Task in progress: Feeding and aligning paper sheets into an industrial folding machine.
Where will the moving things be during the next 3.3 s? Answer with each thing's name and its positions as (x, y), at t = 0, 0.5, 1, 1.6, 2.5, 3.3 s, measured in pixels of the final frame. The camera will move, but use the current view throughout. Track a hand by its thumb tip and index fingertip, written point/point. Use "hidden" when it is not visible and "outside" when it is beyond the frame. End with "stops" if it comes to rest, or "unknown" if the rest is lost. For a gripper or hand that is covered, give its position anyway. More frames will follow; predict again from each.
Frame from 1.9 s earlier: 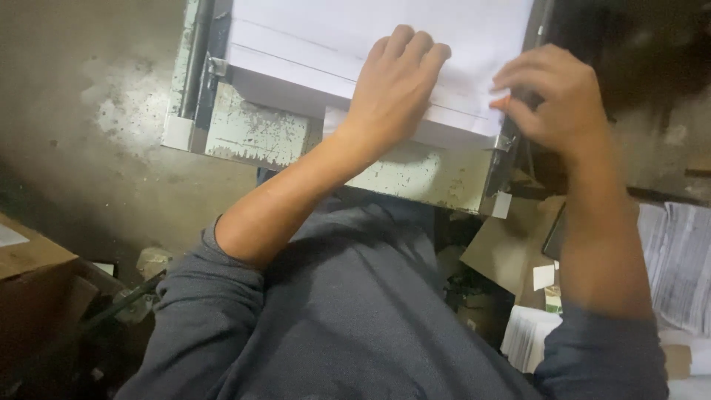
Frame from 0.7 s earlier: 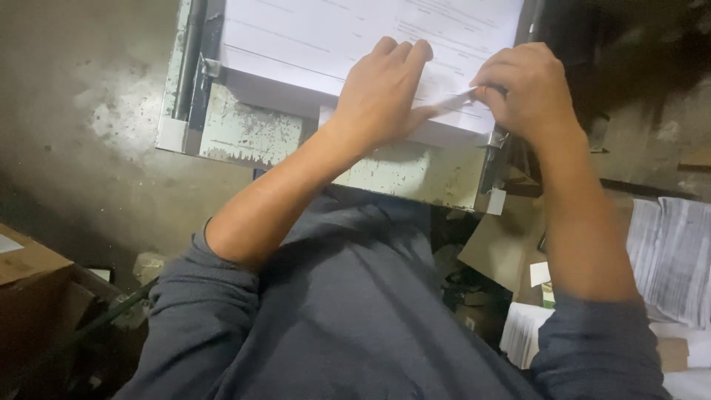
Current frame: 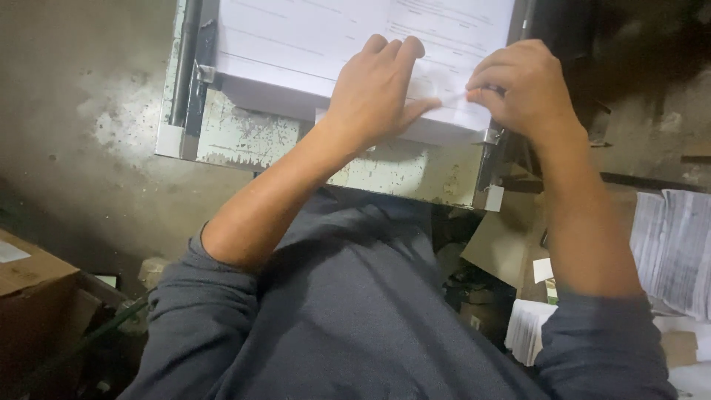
left hand: (438, 105)/(413, 62) (415, 113)/(412, 63) (379, 83)/(411, 52) (417, 100)/(407, 71) (383, 89)/(411, 58) (412, 107)/(413, 62)
right hand: (466, 94)/(471, 92) (470, 111)/(471, 86) (471, 120)/(476, 106) (473, 82)/(474, 79) (478, 90)/(477, 65) (474, 96)/(479, 72)

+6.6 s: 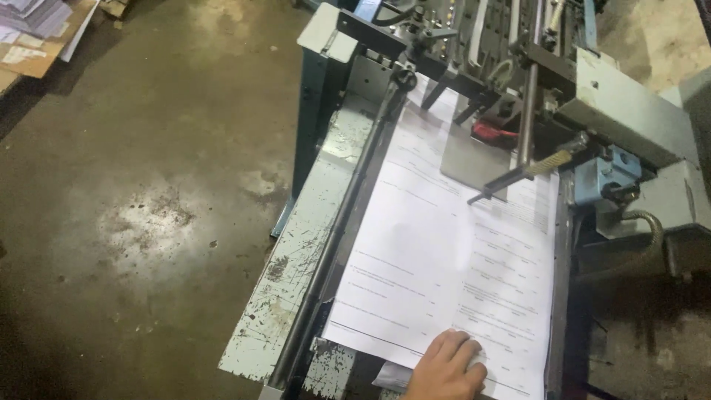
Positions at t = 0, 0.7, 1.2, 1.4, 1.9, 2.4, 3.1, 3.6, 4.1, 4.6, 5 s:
printed white paper sheets: (455, 250) (449, 247) (448, 247) (444, 250) (452, 291) (464, 324) (462, 334) (460, 326) (467, 317) (479, 319) (467, 318)
left hand: (482, 373)/(471, 372) (471, 366)/(463, 375) (472, 365)/(466, 371) (474, 379)/(470, 371) (483, 396)/(482, 383) outside/(501, 389) outside/(496, 380) outside/(498, 387) outside/(497, 386) outside/(504, 387) outside/(500, 388)
right hand: (558, 36)/(564, 20) (473, 101)/(474, 89) (427, 77)/(428, 63) (454, 138)/(455, 126) outside/(546, 390) (533, 382)/(540, 379) (542, 396)/(540, 391) (526, 384)/(531, 383) outside outside (522, 394)/(527, 388)

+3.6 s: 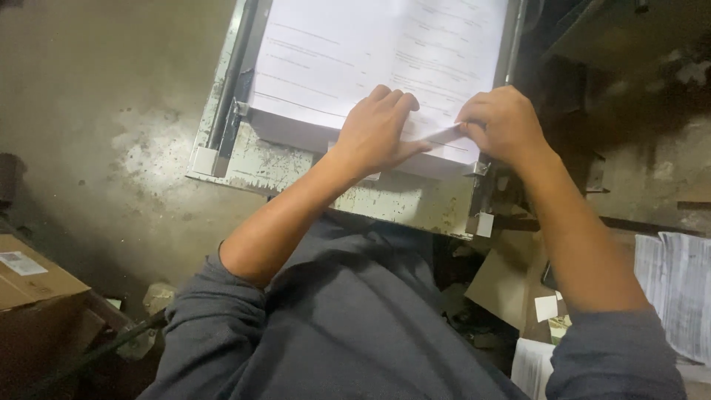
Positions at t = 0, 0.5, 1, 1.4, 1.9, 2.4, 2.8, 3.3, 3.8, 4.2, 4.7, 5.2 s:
printed white paper sheets: (378, 64) (379, 48) (385, 37) (380, 50) (378, 61) (377, 60) (377, 64) (377, 67) (381, 21) (378, 16) (377, 24) (382, 46)
left hand: (423, 145)/(413, 111) (409, 138)/(411, 109) (411, 139)/(415, 104) (428, 142)/(415, 110) (414, 146)/(414, 105) (408, 133)/(419, 91) (420, 141)/(415, 100) (414, 137)/(414, 102) (407, 141)/(413, 100) (419, 147)/(407, 107) (412, 146)/(400, 113) (416, 146)/(422, 105)
right hand: (456, 125)/(460, 123) (455, 149)/(459, 134) (457, 144)/(462, 126) (451, 132)/(455, 125) (460, 146)/(460, 135) (461, 153)/(462, 132) (454, 123)/(457, 120) (455, 135)/(457, 126) (459, 151)/(460, 122) (454, 125)/(457, 119) (451, 154)/(451, 128) (459, 151)/(461, 132)

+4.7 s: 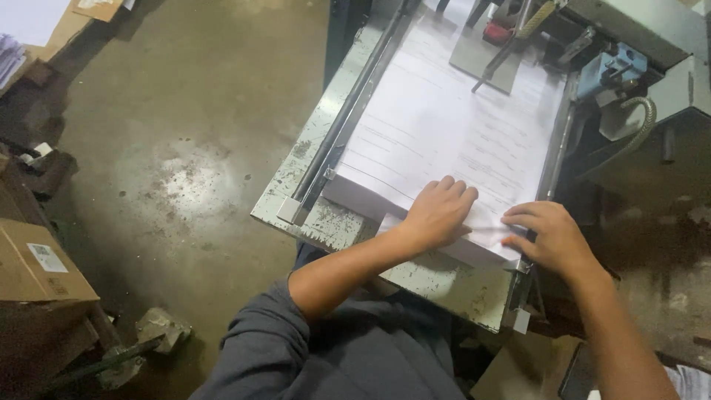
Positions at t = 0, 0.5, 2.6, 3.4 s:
printed white paper sheets: (455, 131) (457, 148) (463, 91) (476, 88)
left hand: (469, 231)/(464, 202) (472, 232)/(485, 200) (471, 197)/(469, 169) (478, 195)/(480, 179)
right hand: (500, 244)/(503, 222) (508, 244)/(513, 228) outside outside

